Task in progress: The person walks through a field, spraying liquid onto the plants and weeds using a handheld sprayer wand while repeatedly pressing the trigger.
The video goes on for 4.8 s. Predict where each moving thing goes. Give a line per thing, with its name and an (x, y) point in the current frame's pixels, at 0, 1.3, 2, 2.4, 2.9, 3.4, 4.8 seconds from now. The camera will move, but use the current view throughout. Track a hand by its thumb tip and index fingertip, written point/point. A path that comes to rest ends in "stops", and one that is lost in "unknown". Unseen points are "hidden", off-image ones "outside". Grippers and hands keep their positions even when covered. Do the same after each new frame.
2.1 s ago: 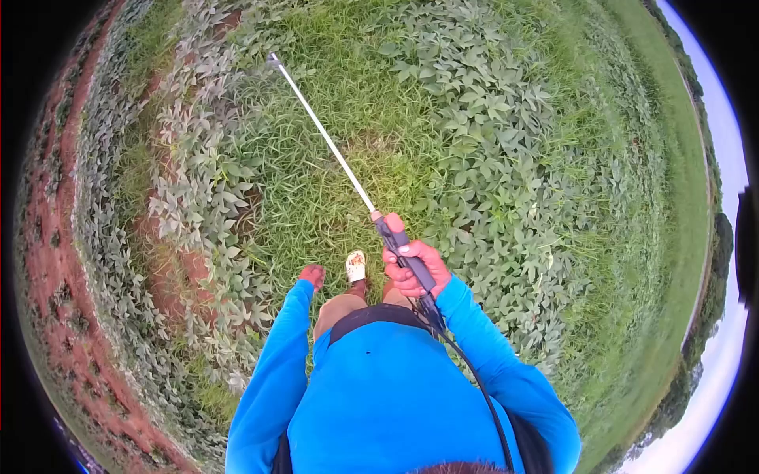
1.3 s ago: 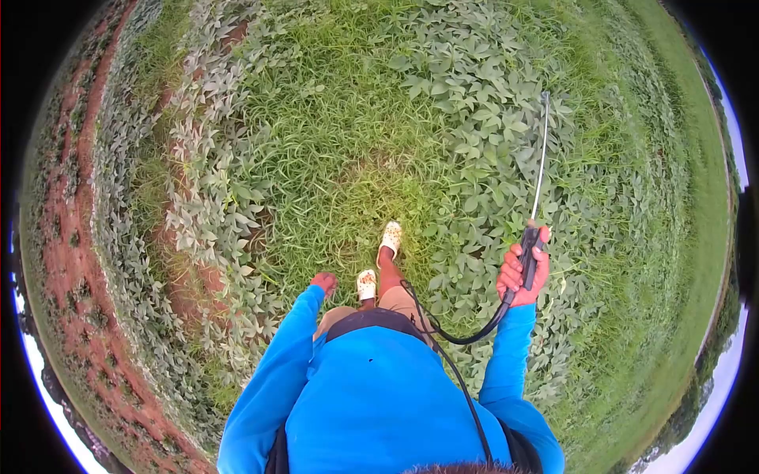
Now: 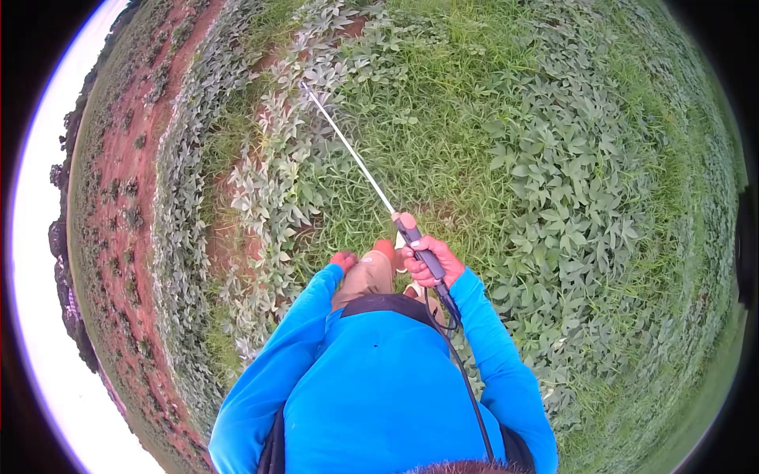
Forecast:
sprayer wand with black handle: (382, 196) (464, 68) (352, 24) (403, 23) (488, 5) outside outside
left hand: (354, 257)/(354, 257) (377, 189)/(378, 194) (367, 170)/(369, 178) (369, 172)/(367, 182) (383, 121)/(384, 127) (393, 59)/(394, 66) (397, 16)/(399, 21)
right hand: (416, 245)/(417, 255) (490, 115)/(479, 126) (383, 38)/(376, 51) (426, 42)/(419, 51) (480, 24)/(480, 32) outside outside

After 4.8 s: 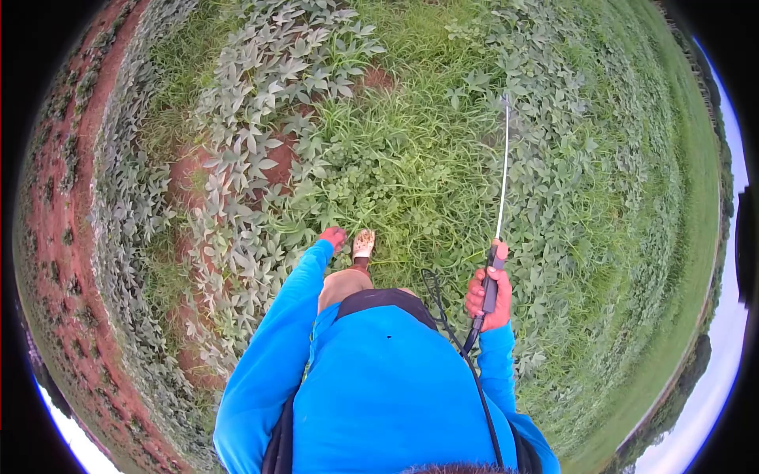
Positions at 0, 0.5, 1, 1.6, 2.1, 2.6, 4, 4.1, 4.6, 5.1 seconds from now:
sprayer wand with black handle: (500, 216) (379, 155) (393, 133) (506, 127) (504, 57) (469, 36) (556, 47) (551, 41) outside outside
left hand: (344, 233)/(345, 235) (326, 238)/(328, 242) (334, 226)/(334, 230) (344, 204)/(343, 209) (369, 115)/(367, 122) (352, 98)/(349, 106) (379, 90)/(374, 97) (380, 89)/(376, 96) (374, 73)/(370, 81) (365, 41)/(363, 48)
right hand: (493, 269)/(485, 278) (431, 216)/(423, 231) (430, 204)/(424, 216) (493, 177)/(489, 187) (509, 95)/(505, 102) (503, 69)/(505, 79) (552, 69)/(547, 77) (545, 61)/(541, 69) (478, 17)/(475, 23) outside

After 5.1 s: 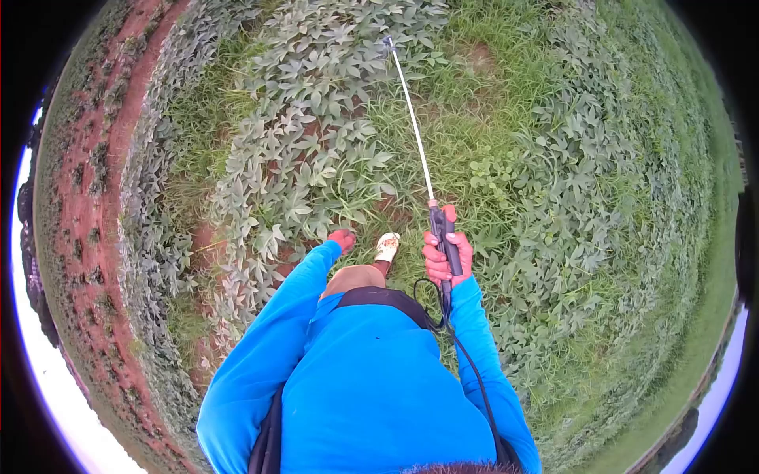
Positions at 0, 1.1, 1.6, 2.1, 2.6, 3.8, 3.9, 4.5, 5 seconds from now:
sprayer wand with black handle: (426, 169) (562, 125) (526, 80) (534, 48) (548, 45) outside outside outside outside
left hand: (355, 237)/(354, 240) (377, 204)/(379, 207) (411, 131)/(408, 137) (422, 96)/(418, 104) (424, 92)/(416, 98) (429, 46)/(425, 53) (430, 47)/(427, 53) (439, 45)/(439, 51) (430, 32)/(430, 36)
right hand: (451, 233)/(440, 243) (554, 173)/(545, 180) (545, 123)/(540, 130) (536, 78)/(533, 86) (554, 71)/(550, 77) outside outside outside outside

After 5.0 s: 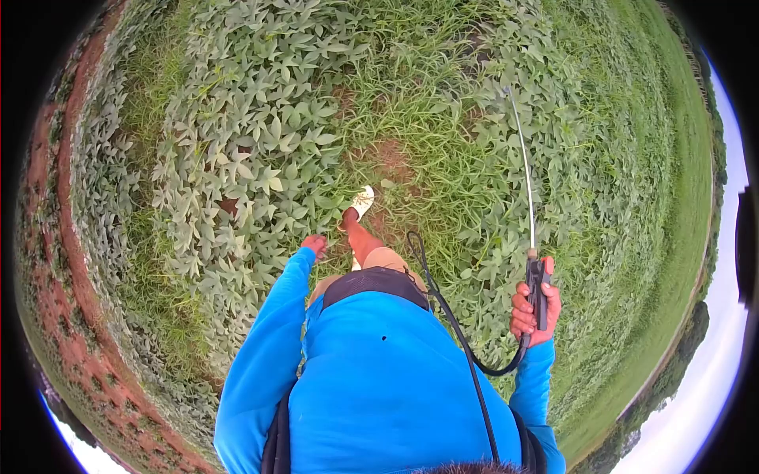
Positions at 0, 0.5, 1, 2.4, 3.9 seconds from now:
sprayer wand with black handle: (531, 217) (547, 159) (484, 74) outside outside
left hand: (324, 241)/(326, 242) (352, 176)/(353, 179) (310, 155)/(309, 163) (355, 49)/(357, 54) (358, 24)/(359, 30)
right hand: (550, 284)/(531, 292) (568, 221)/(551, 219) (502, 123)/(493, 134) outside outside

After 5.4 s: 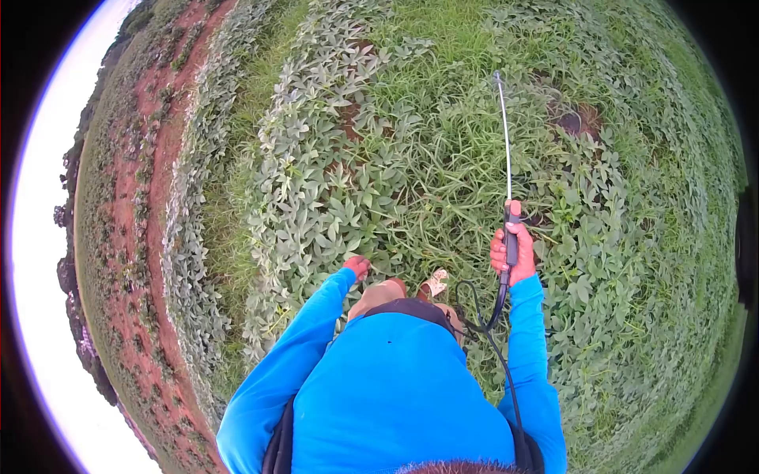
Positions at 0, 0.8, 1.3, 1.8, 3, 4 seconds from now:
sprayer wand with black handle: (509, 180) (356, 109) (468, 116) (577, 122) (475, 32) (421, 5)
left hand: (369, 261)/(369, 267) (358, 227)/(360, 232) (370, 238)/(371, 243) (379, 232)/(380, 237) (401, 152)/(401, 158) (410, 90)/(409, 99)
right hand: (512, 224)/(503, 237) (371, 143)/(375, 157) (471, 149)/(469, 163) (582, 145)/(571, 153) (492, 61)/(490, 70) (445, 24)/(448, 33)

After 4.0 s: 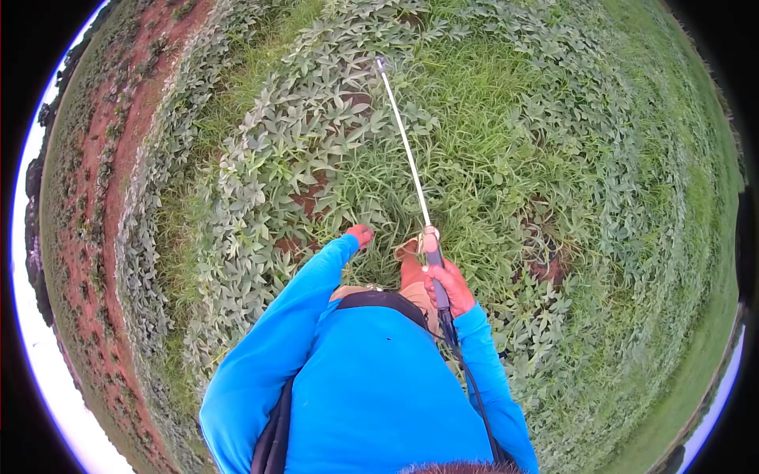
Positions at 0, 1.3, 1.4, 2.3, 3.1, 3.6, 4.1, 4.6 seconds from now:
sprayer wand with black handle: (420, 192) (522, 117) (512, 102) (595, 133) (531, 26) outside (543, 11) (557, 5)
left hand: (373, 232)/(371, 238) (410, 172)/(408, 178) (405, 169)/(403, 175) (407, 148)/(404, 156) (427, 96)/(427, 102) (429, 82)/(428, 88) (436, 72)/(435, 78) (456, 54)/(454, 60)
right hand: (428, 268)/(428, 271) (525, 160)/(521, 170) (518, 146)/(513, 157) (566, 147)/(561, 155) (540, 51)/(537, 57) (518, 6)/(518, 12) (548, 30)/(548, 36) (557, 18)/(558, 24)

